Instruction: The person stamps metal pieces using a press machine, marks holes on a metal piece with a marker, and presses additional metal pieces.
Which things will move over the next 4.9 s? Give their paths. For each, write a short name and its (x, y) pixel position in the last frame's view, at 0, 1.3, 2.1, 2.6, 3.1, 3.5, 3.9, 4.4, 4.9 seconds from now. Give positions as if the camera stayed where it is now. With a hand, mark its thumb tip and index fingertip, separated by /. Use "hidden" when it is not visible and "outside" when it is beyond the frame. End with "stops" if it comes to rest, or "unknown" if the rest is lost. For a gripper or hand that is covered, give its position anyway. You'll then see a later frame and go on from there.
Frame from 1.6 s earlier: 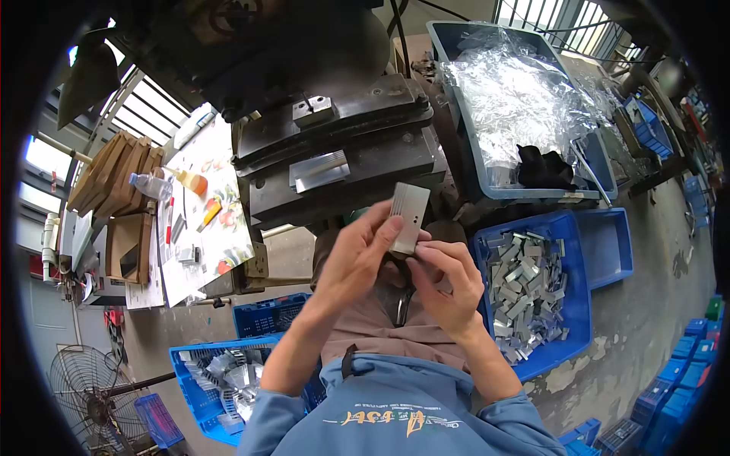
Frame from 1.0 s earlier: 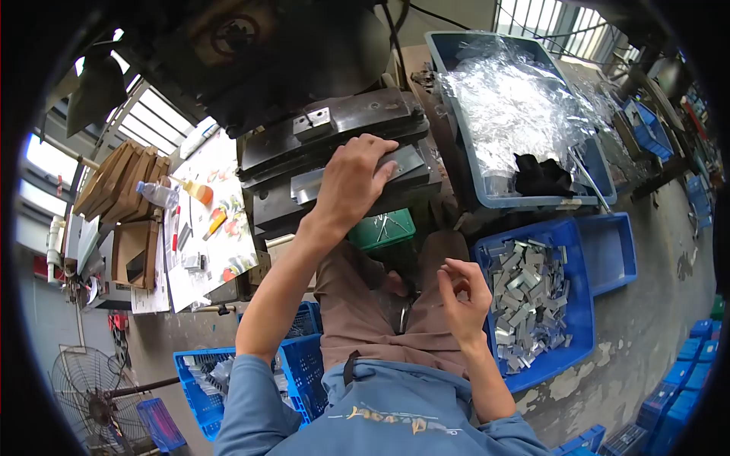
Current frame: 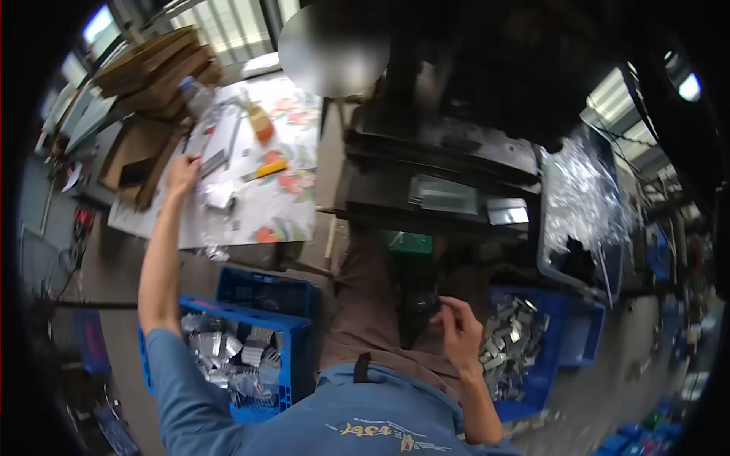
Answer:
ribbed metal plate with punched holes: (506, 211) (506, 211) (515, 216) (522, 222) (520, 219) (519, 219) (518, 219) (524, 219) (517, 221)
red and white marker: hidden (568, 289) (608, 263) (600, 275) (571, 240) (564, 232) (564, 231) (578, 245) (575, 262)
red marker cap: hidden (381, 310) (471, 261) (533, 221) hidden hidden hidden hidden (523, 237)
left hand: (196, 161)/(192, 164) (378, 321)/(381, 319) (497, 236)/(507, 217) (519, 214)/(516, 204) (515, 214)/(512, 205) (512, 214)/(510, 205) (512, 215)/(509, 206) (517, 226)/(518, 208) (508, 231)/(511, 219)
right hand: (441, 309)/(438, 299) (566, 325)/(551, 323) (547, 313)/(536, 308) (564, 278)/(558, 267) (548, 230)/(547, 227) (543, 224)/(541, 224) (541, 225)/(539, 224) (549, 241)/(551, 228) (543, 253)/(549, 238)

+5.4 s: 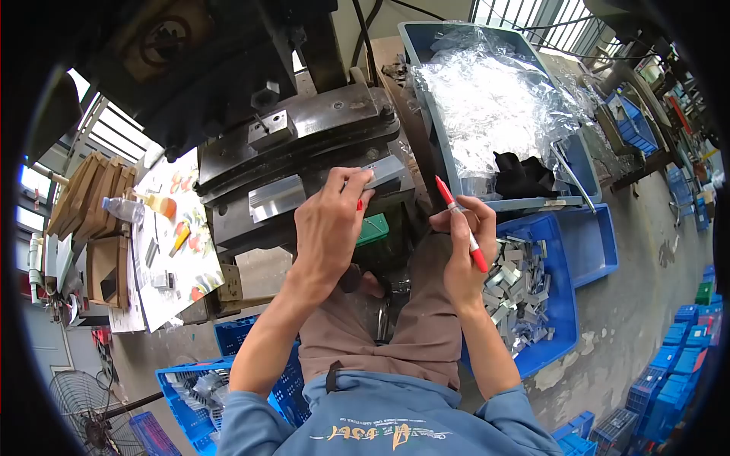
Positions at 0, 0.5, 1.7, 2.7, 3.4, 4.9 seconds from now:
ribbed metal plate with punched holes: (379, 172) (380, 165) (381, 166) (381, 167) (383, 165) (395, 192)
red and white marker: (461, 223) (462, 226) (419, 191) (441, 203) (425, 203) (433, 234)
red marker cap: (359, 205) (353, 173) (344, 175) (345, 176) (343, 171) (302, 252)
left hand: (366, 198)/(362, 176) (368, 169)/(359, 159) (364, 169)/(356, 157) (365, 168)/(356, 156) (364, 169)/(358, 161) (336, 217)/(338, 222)
right hand: (456, 215)/(456, 199) (447, 218)/(447, 206) (404, 190)/(409, 177) (431, 196)/(434, 184) (407, 197)/(409, 186) (419, 212)/(426, 204)

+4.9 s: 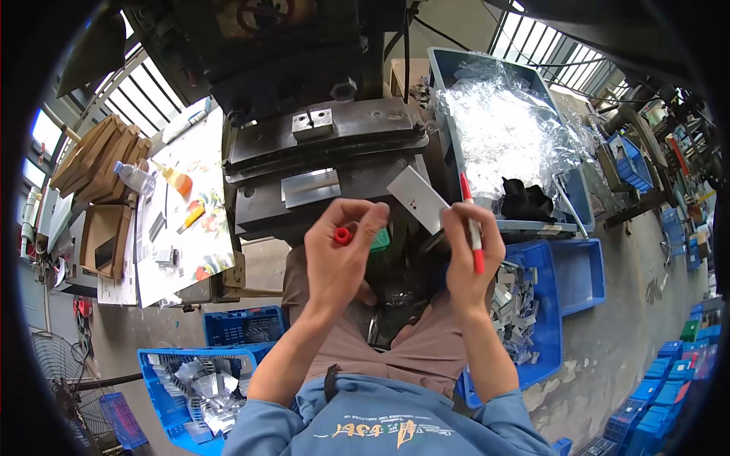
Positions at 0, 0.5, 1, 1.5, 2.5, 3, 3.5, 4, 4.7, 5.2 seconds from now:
ribbed metal plate with punched holes: (419, 199) (392, 181) (387, 180) (387, 180) (387, 180) (387, 180) (396, 182) (416, 243) (316, 203) (342, 139)
red and white marker: (472, 223) (438, 179) (447, 268) (410, 287) (188, 263) (131, 252) stops
red marker cap: (342, 236) (340, 275) (367, 282) (373, 286) (182, 276) (130, 269) stops
left hand: (378, 208)/(375, 215) (362, 280)/(357, 255) (381, 299)/(377, 249) (383, 300)/(382, 255) (149, 231)/(126, 222) (390, 336)/(390, 328) (377, 355)/(388, 340) (401, 338)/(399, 325) (274, 233)/(271, 207) (292, 173)/(288, 165)
right hand: (446, 215)/(452, 209) (409, 187)/(414, 167) (423, 263)/(423, 261) (374, 294)/(378, 283) (407, 255)/(407, 247) (394, 211)/(402, 166) (400, 209)/(407, 178) (431, 283)/(422, 237) (333, 234)/(326, 215) (321, 172)/(322, 158)

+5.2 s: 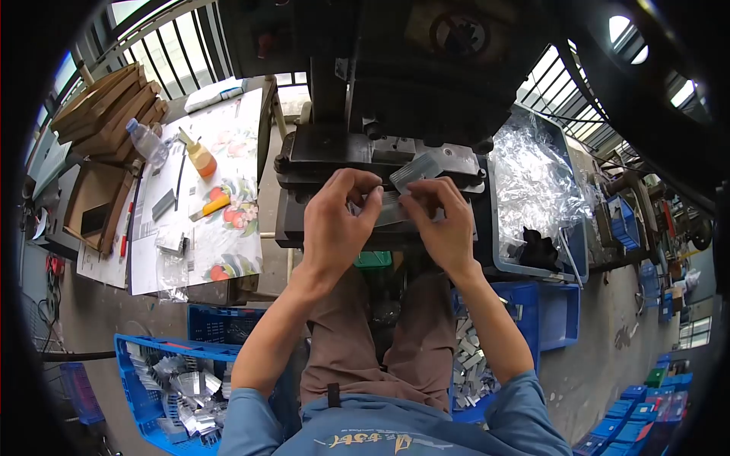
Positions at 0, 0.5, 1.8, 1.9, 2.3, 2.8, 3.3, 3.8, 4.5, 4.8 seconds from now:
ribbed metal plate with punched holes: (417, 171) (431, 183) (393, 172) (389, 177) (371, 181) (393, 170) (388, 174) (417, 189) (490, 265) (490, 291)
left hand: (376, 197)/(372, 186) (416, 207)/(409, 185) (365, 179)/(354, 171) (365, 181)/(354, 171) (360, 185)/(352, 177) (363, 179)/(355, 171) (361, 177)/(353, 169) (361, 186)/(357, 185) (364, 192)/(359, 193) (360, 190)/(355, 188)
right hand: (402, 202)/(406, 189) (449, 193)/(458, 182) (410, 181)/(418, 168) (413, 189)/(422, 178) (412, 185)/(420, 178) (412, 182)/(420, 170) (406, 184)/(414, 170) (438, 217)/(452, 202) (501, 296)/(520, 292) (520, 303)/(507, 312)

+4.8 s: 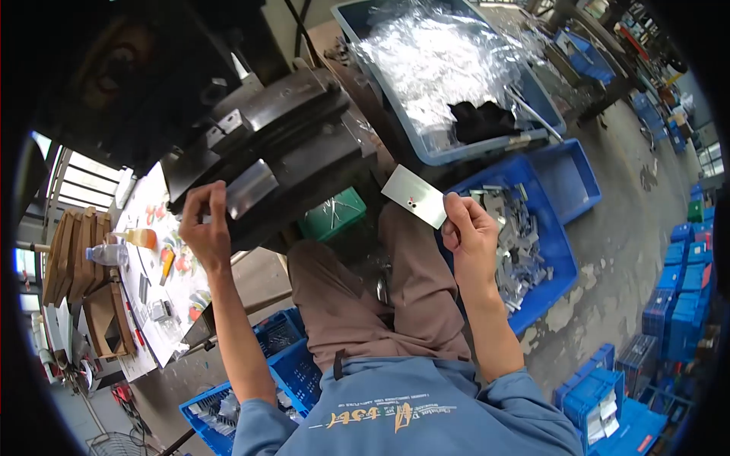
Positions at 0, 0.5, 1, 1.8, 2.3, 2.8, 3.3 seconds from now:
ribbed metal plate with punched holes: (415, 196) (463, 226) hidden hidden hidden hidden hidden
ribbed metal plate: (250, 188) (248, 192) (243, 185) (259, 189) (250, 141) (231, 146) (233, 146)
left hand: (215, 187)/(216, 187) (247, 199)/(235, 177) (238, 195)/(222, 178) (221, 195)/(195, 165) (226, 178)/(212, 173) (213, 174)/(204, 173) (215, 176)/(207, 170)
right hand: (450, 194)/(442, 212) (492, 229)/(485, 243) (504, 242)/(508, 237) (259, 184)/(253, 149) (255, 142)/(264, 126) (249, 139)/(253, 128) (248, 139)/(254, 127)

